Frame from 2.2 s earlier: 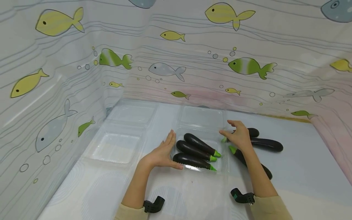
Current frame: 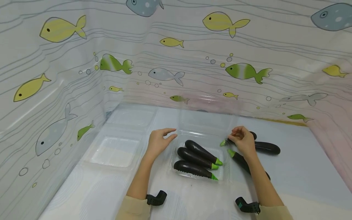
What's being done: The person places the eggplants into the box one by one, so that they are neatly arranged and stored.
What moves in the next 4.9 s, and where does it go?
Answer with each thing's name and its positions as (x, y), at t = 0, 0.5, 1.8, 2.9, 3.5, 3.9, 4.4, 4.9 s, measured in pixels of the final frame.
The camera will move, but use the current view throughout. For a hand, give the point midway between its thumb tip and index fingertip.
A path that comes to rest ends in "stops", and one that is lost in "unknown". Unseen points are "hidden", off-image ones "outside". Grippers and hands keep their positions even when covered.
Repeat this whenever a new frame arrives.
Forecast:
left hand: (173, 133) (172, 125) (175, 127) (172, 126) (172, 131) (169, 142) (166, 165) (166, 173)
right hand: (228, 135) (229, 137) (237, 135) (239, 138) (239, 147) (237, 160) (234, 181) (230, 189)

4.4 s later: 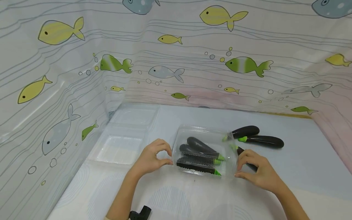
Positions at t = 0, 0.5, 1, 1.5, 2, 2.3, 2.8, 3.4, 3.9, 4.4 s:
clear plastic clamshell box: (124, 137) (124, 137) (124, 137) (124, 137) (124, 137) (124, 137) (124, 137) (124, 137) (124, 136) (133, 139)
left hand: (168, 161) (168, 170) (167, 166) (171, 160) (179, 151) (179, 147) (174, 151) (149, 150) (143, 156) (154, 157)
right hand: (235, 176) (232, 183) (231, 184) (232, 182) (230, 176) (225, 168) (216, 167) (220, 154) (218, 154) (222, 157)

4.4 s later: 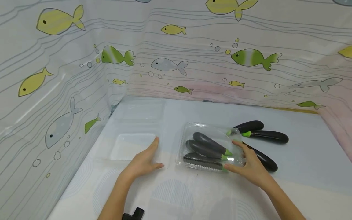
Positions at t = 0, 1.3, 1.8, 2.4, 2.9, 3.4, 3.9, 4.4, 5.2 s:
clear plastic clamshell box with three eggplants: (211, 147) (272, 195) (322, 204) (335, 168) (325, 148) (317, 139) stops
clear plastic clamshell box: (136, 134) (186, 134) (197, 134) (208, 135) (207, 134) (204, 134) (207, 135) (208, 134) (210, 133)
left hand: (157, 152) (208, 163) (221, 161) (235, 161) (209, 154) (176, 148) (182, 148) unknown
right hand: (226, 153) (303, 203) outside outside outside (348, 150) (346, 148) (343, 149) (303, 141)

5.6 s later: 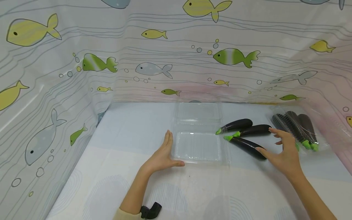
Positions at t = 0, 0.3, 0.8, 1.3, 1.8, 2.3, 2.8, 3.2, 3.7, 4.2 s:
dark eggplant with green stem: (248, 147) (248, 147) (248, 146) (252, 143) (264, 133) (253, 130) (231, 129) (217, 133) (205, 147) (200, 156)
right hand: (263, 140) (254, 145) (253, 150) (258, 148) (271, 141) (261, 138) (239, 136) (224, 139) (212, 151) (206, 155)

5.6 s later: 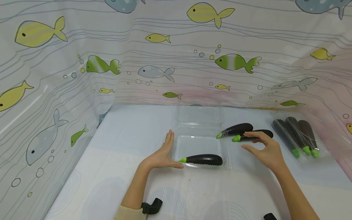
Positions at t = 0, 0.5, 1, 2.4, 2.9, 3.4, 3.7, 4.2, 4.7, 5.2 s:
dark eggplant with green stem: (254, 136) (254, 136) (253, 137) (252, 143) (258, 142) (258, 137) (253, 135) (242, 134) (229, 134) (209, 141)
right hand: (243, 141) (246, 140) (250, 136) (256, 145) (260, 145) (261, 140) (256, 138) (246, 137) (232, 138) (212, 144)

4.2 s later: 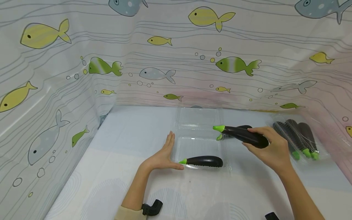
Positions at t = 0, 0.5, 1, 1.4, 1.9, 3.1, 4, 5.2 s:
dark eggplant with green stem: (243, 135) (231, 135) (211, 142) (201, 144) (201, 150) stops
dark eggplant with green stem: (228, 136) (228, 136) (228, 136) (228, 136) (228, 136) (228, 136) (233, 132) (234, 132)
right hand: (246, 139) (233, 139) (213, 145) (203, 148) (202, 150) (230, 138) (235, 134) (237, 132)

